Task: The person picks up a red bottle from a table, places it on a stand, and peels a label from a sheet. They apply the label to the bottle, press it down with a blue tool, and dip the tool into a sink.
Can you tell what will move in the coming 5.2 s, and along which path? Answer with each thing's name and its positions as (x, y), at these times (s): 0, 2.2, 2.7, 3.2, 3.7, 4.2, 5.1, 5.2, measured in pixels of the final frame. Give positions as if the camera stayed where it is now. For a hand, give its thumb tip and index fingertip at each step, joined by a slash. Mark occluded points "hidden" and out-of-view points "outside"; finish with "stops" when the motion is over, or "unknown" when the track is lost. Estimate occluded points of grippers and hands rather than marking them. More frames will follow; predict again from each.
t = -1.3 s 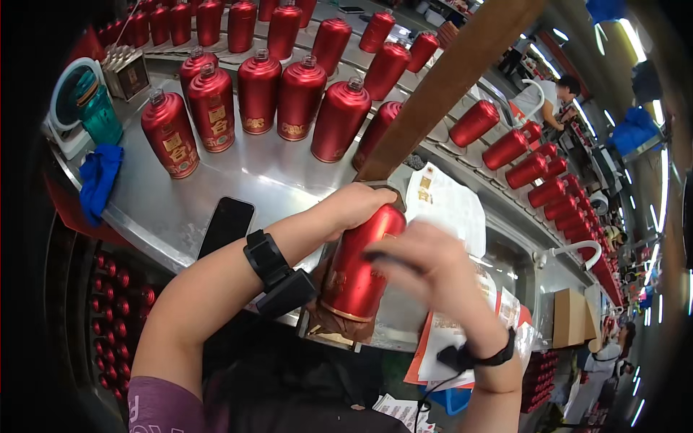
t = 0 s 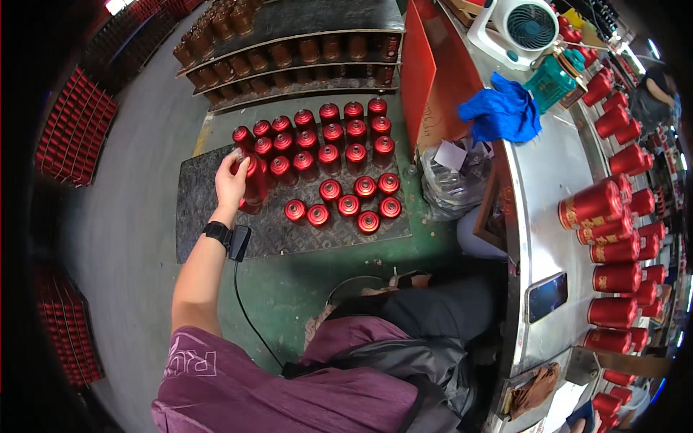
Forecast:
red bottle: hidden (607, 397) outside (546, 393) (540, 394) (549, 391) stops
blue scraper: hidden (600, 403) (574, 414) (526, 427) (533, 424) (540, 421) (569, 395) (569, 395)
left hand: (246, 161)/(241, 153) (627, 205)/(627, 177) outside/(547, 431) (561, 393)/(566, 373) (548, 395)/(546, 378) (557, 397)/(565, 362) (554, 397)/(570, 360) (554, 396)/(570, 361)
right hand: (585, 419)/(589, 413) (616, 391)/(615, 405) outside/(601, 431) (550, 401)/(560, 386) (555, 402)/(556, 380) (566, 397)/(560, 387) (582, 377)/(581, 381) (583, 380)/(583, 380)

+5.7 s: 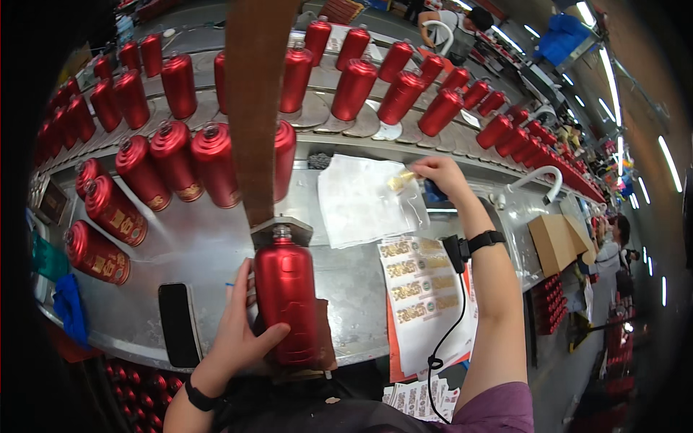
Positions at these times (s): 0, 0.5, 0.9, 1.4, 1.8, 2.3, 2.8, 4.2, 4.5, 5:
red bottle: (286, 301) (279, 304) (289, 300) (279, 298) (276, 296) (271, 293) (268, 291) stops
gold character label: (400, 180) (445, 231) (395, 240) (287, 299) (281, 291) (274, 286) stops
blue scraper: (433, 192) (458, 229) (442, 261) (339, 299) (324, 299) (315, 294) (314, 291) (323, 311) stops
left hand: (290, 330)/(247, 260) (284, 346)/(245, 271) (297, 342)/(258, 262) (296, 331)/(248, 252) (290, 317)/(241, 249) (283, 312)/(237, 245) (282, 310)/(237, 242) (260, 261)/(248, 229) (266, 249)/(256, 223) (267, 248)/(256, 222)
right hand: (413, 167)/(413, 171) (448, 218)/(453, 214) (415, 231)/(411, 225) (298, 277)/(292, 271) (290, 267)/(288, 260) (280, 263)/(282, 253) (279, 261)/(281, 251) (280, 275)/(290, 233) (276, 281)/(285, 233) (272, 280)/(284, 237)

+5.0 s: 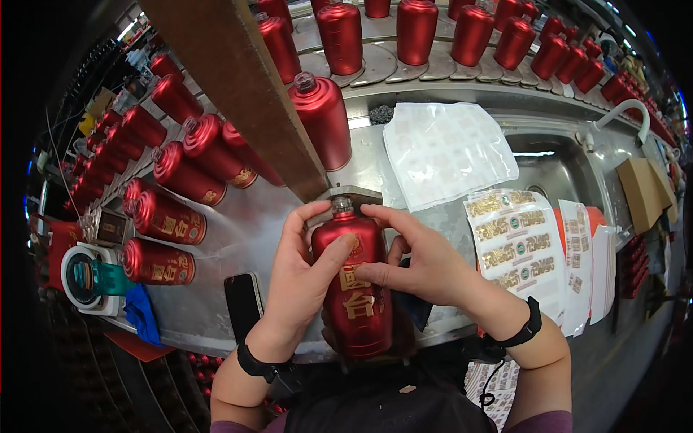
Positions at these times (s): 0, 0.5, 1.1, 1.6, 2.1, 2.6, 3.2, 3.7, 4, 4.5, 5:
gold character label: (356, 284) (356, 285) (358, 285) (364, 284) (362, 278) (363, 270) (363, 266) (366, 267) (366, 260) (363, 263) (353, 260)
blue scraper: (416, 310) (415, 311) (422, 229) (370, 234) (412, 251) (440, 270) (438, 258) (417, 313) (388, 313) (456, 277) (430, 268)
left hand: (348, 238)/(331, 204) (344, 238)/(329, 203) (342, 258)/(328, 213) (351, 321)/(316, 236) (354, 324)/(314, 239) (373, 333)/(313, 240) (378, 301)/(315, 228) (385, 349)/(314, 249) (387, 347)/(309, 249) (366, 296)/(309, 231) (369, 298)/(307, 226)
right hand: (358, 278)/(369, 214) (360, 278)/(366, 214) (411, 191)/(392, 185) (366, 240)/(364, 217) (407, 256)/(412, 234) (437, 266)/(441, 253) (437, 266)/(440, 245) (436, 317)/(414, 314) (412, 328)/(382, 308) (452, 293)/(454, 263) (430, 281)/(432, 251)

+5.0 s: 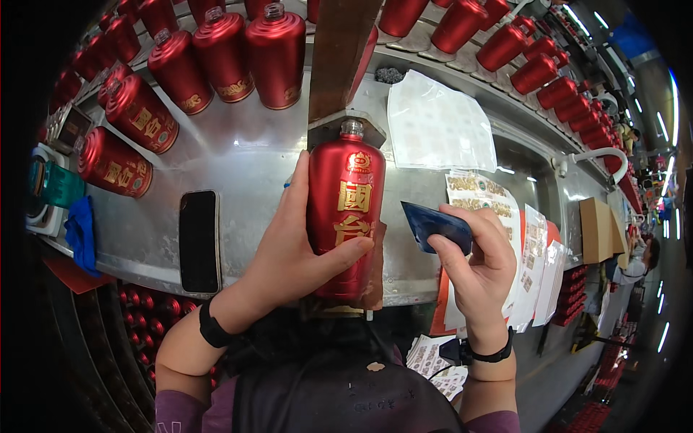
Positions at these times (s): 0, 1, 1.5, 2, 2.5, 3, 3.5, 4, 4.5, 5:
red bottle: (345, 214) (329, 212) (324, 210) (315, 203) (311, 206) (314, 202) (322, 202) (309, 199) stops
gold character label: (354, 201) (332, 201) (322, 194) (308, 187) (305, 191) (315, 188) (323, 185) (299, 181) (292, 179) (293, 184)
blue scraper: (435, 227) (382, 212) (381, 144) (400, 125) (387, 157) (383, 185) (339, 233) (387, 187) (337, 223) (374, 179)
left hand: (364, 246)/(309, 153) (359, 283)/(301, 166) (359, 300)/(303, 177) (350, 299)/(298, 177) (346, 303)/(297, 186) (335, 296)/(291, 178) (338, 297)/(291, 176) (344, 299)/(296, 174) (345, 301)/(300, 182) (343, 298)/(299, 182)
right hand: (431, 241)/(443, 211) (400, 229)/(392, 196) (381, 155)/(384, 135) (390, 151)/(388, 133) (384, 171)/(371, 145) (380, 201)/(373, 174) (363, 242)/(344, 225) (400, 201)/(377, 169) (376, 241)/(343, 202) (369, 192)/(366, 165)

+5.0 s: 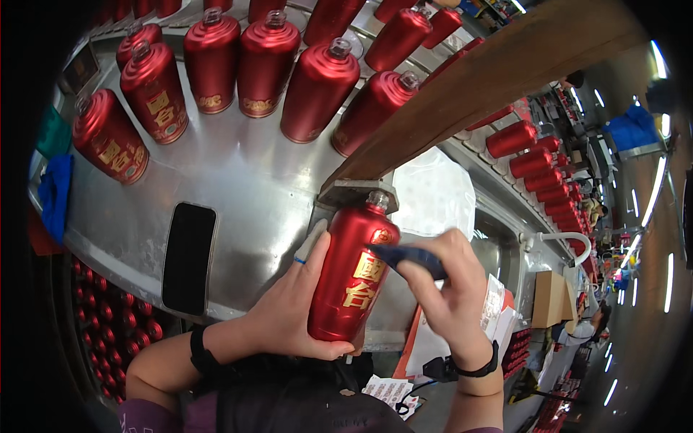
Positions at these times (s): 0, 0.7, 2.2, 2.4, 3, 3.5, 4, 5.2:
red bottle: (352, 273) (328, 268) (268, 216) stops
gold character label: (368, 271) (332, 266) (265, 220) stops
blue scraper: (408, 259) (445, 223) (547, 272) (502, 268) (508, 245) (511, 246) (515, 247) hidden
left hand: (345, 350)/(325, 236) (341, 352)/(318, 239) (440, 374)/(466, 344) (439, 398)/(455, 368) (517, 331)/(508, 314) (498, 343)/(489, 339) (481, 350)/(483, 331) (251, 200)/(255, 177)
right hand: (399, 268)/(405, 245) (440, 228)/(447, 216) (568, 244)/(549, 253) (493, 257)/(494, 261) (519, 229)/(514, 228) (476, 230)/(477, 230) (537, 223)/(512, 219) (428, 260)/(433, 259)

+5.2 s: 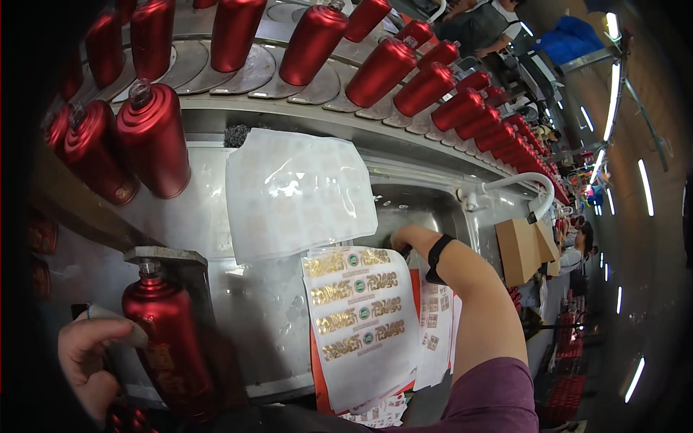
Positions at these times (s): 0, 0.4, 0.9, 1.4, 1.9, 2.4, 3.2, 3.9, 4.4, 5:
blue scraper: hidden hidden hidden hidden hidden hidden (416, 232) (389, 203) (371, 197) (438, 224)
round metal sink strainer: hidden hidden hidden hidden hidden hidden (400, 214) (386, 173) (370, 160) (378, 161)
left hand: (111, 377)/(117, 318) (103, 356)/(112, 311) (90, 346)/(105, 307) (82, 335)/(96, 302) (88, 345)/(97, 312) (98, 365)/(108, 333) unknown
right hand: (387, 263)/(393, 258) (383, 261)/(390, 255) (391, 260)/(398, 254) (380, 256)/(387, 250) (394, 264)/(402, 260) (386, 275)/(396, 272) (397, 218)/(403, 218) (381, 177)/(387, 178) (372, 169)/(376, 170) (434, 194)/(435, 192)

